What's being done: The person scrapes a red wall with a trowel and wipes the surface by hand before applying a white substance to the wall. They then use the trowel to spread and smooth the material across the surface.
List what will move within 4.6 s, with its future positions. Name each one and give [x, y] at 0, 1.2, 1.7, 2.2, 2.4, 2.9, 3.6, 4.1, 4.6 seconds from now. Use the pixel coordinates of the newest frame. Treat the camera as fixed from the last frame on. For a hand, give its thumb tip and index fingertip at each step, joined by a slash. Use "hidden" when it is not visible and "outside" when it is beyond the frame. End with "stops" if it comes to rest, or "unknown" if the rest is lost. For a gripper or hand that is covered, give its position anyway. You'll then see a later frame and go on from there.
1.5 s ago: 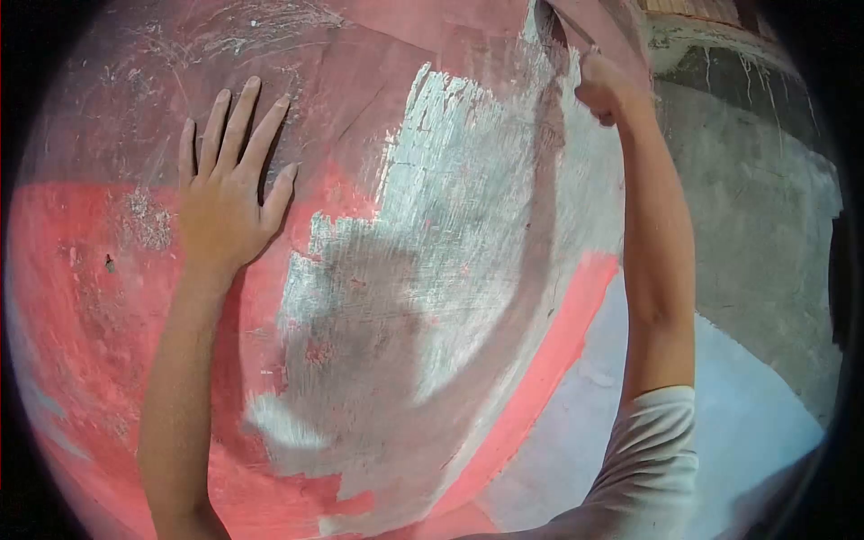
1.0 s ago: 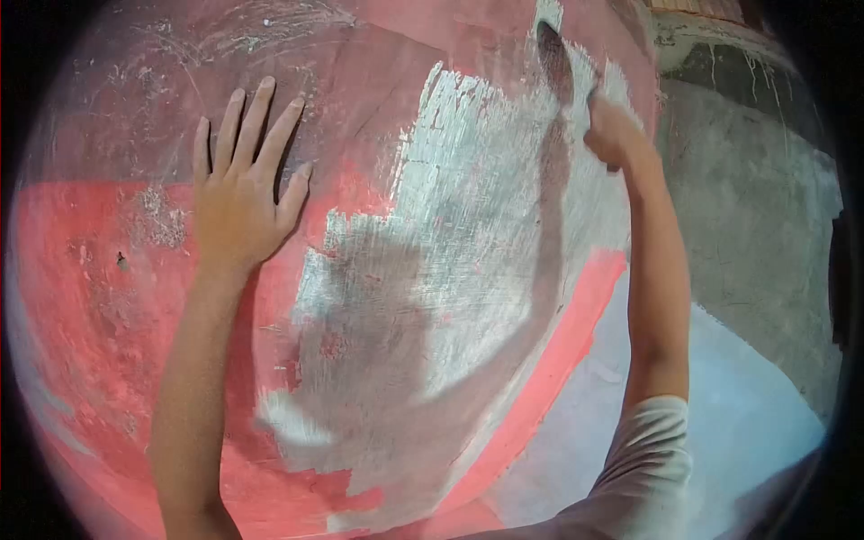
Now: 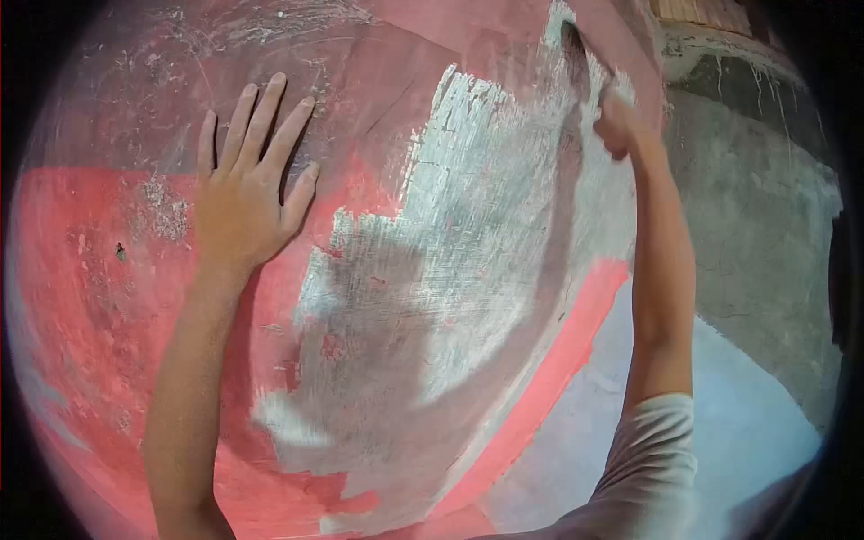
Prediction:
metal trowel with rounded blade: [599, 59] [597, 83] [604, 55] [601, 52] [599, 80] [602, 60] [599, 87] [605, 62] [607, 56]
right hand: [612, 124]/[605, 106] [608, 145]/[606, 127] [616, 124]/[612, 113] [610, 116]/[607, 105] [610, 140]/[610, 129] [611, 122]/[609, 117] [617, 147]/[613, 134] [615, 125]/[611, 113] [615, 119]/[613, 110]

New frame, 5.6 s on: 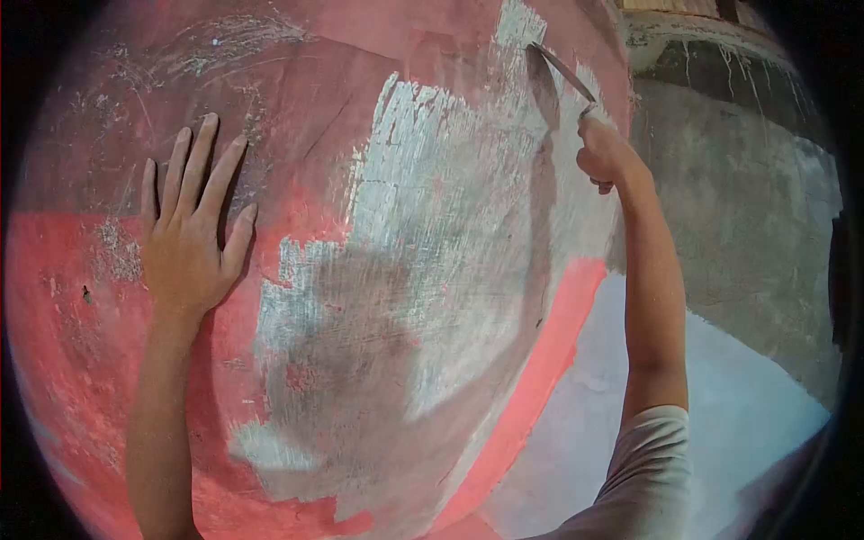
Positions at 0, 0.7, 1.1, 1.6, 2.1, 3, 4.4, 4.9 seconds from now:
metal trowel with rounded blade: [574, 81] [571, 68] [570, 73] [570, 81] [577, 53] [571, 62] [577, 125] hidden
right hand: [593, 146]/[588, 138] [581, 133]/[576, 131] [583, 135]/[577, 125] [584, 138]/[579, 120] [595, 120]/[589, 113] [578, 126]/[575, 118] [577, 201]/[582, 173] unknown

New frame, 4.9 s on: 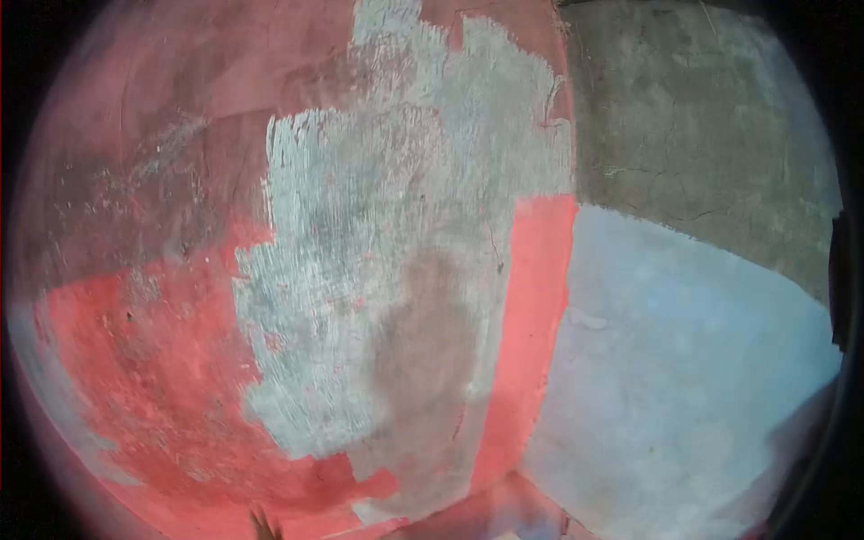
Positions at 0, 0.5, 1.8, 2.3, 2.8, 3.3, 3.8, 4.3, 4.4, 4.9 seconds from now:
metal trowel with rounded blade: hidden hidden [406, 355] [486, 91] [486, 54] [491, 48] [473, 39] [483, 41] [482, 40] [476, 38]

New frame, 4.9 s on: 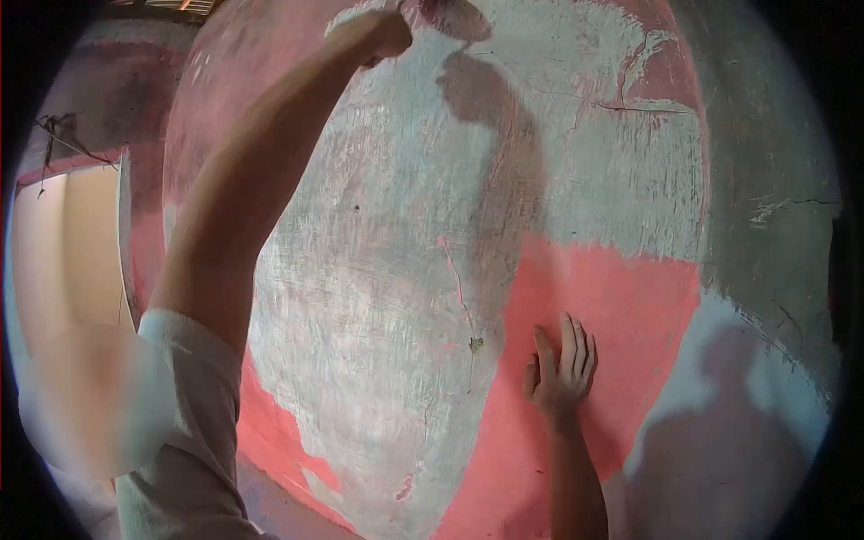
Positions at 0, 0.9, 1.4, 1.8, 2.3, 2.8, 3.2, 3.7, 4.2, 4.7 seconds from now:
metal trowel with rounded blade: [401, 4] [415, 10] [412, 24] [414, 11] [400, 35] [384, 47] [391, 41] [380, 34] [372, 17] [384, 14]
left hand: [386, 50]/[368, 56] [394, 76]/[380, 74] [391, 89]/[382, 98] [386, 73]/[372, 80] [389, 92]/[369, 91] [378, 86]/[361, 93] [367, 92]/[360, 90] [381, 67]/[357, 89] [387, 41]/[362, 66] [387, 37]/[376, 45]

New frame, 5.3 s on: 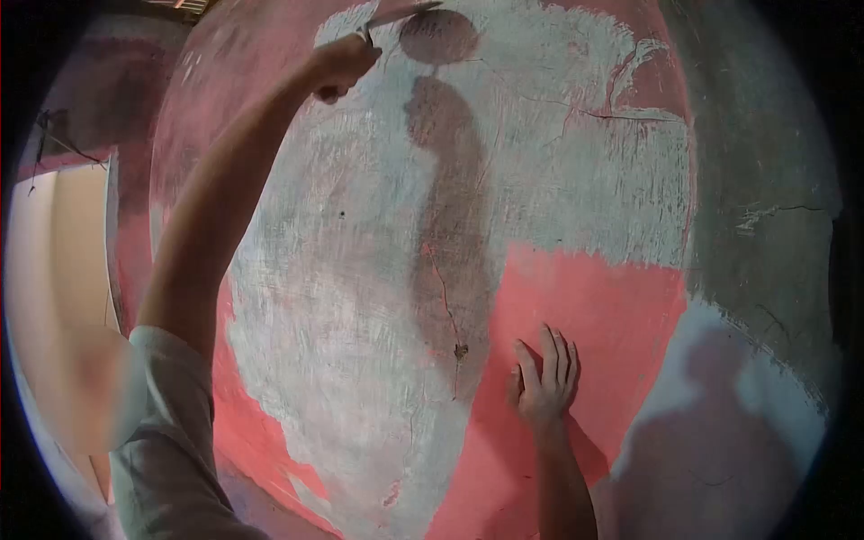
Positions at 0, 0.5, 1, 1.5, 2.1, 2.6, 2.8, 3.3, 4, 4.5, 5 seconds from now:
metal trowel with rounded blade: [390, 16] [387, 1] [381, 8] [386, 28] [386, 43] [387, 11] [410, 8] [399, 20] outside outside outside
left hand: [378, 45]/[360, 65] [390, 28]/[362, 46] [395, 29]/[375, 43] [376, 72]/[369, 70] [371, 96]/[355, 90] [375, 45]/[362, 47] [397, 42]/[377, 51] [385, 54]/[368, 58] [408, 32]/[394, 40] [412, 24]/[394, 30] [428, 8]/[411, 13]

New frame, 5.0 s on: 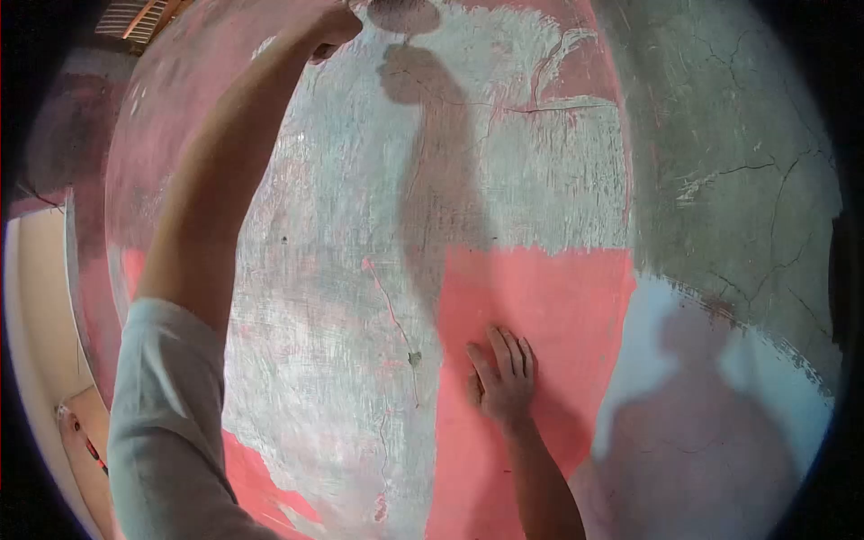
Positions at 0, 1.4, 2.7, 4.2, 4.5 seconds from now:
metal trowel with rounded blade: [354, 3] [319, 74] [287, 42] [296, 41] [295, 43]
left hand: [350, 26]/[335, 33] [304, 117]/[288, 133] [283, 62]/[259, 78] [289, 64]/[267, 91] [294, 69]/[272, 86]

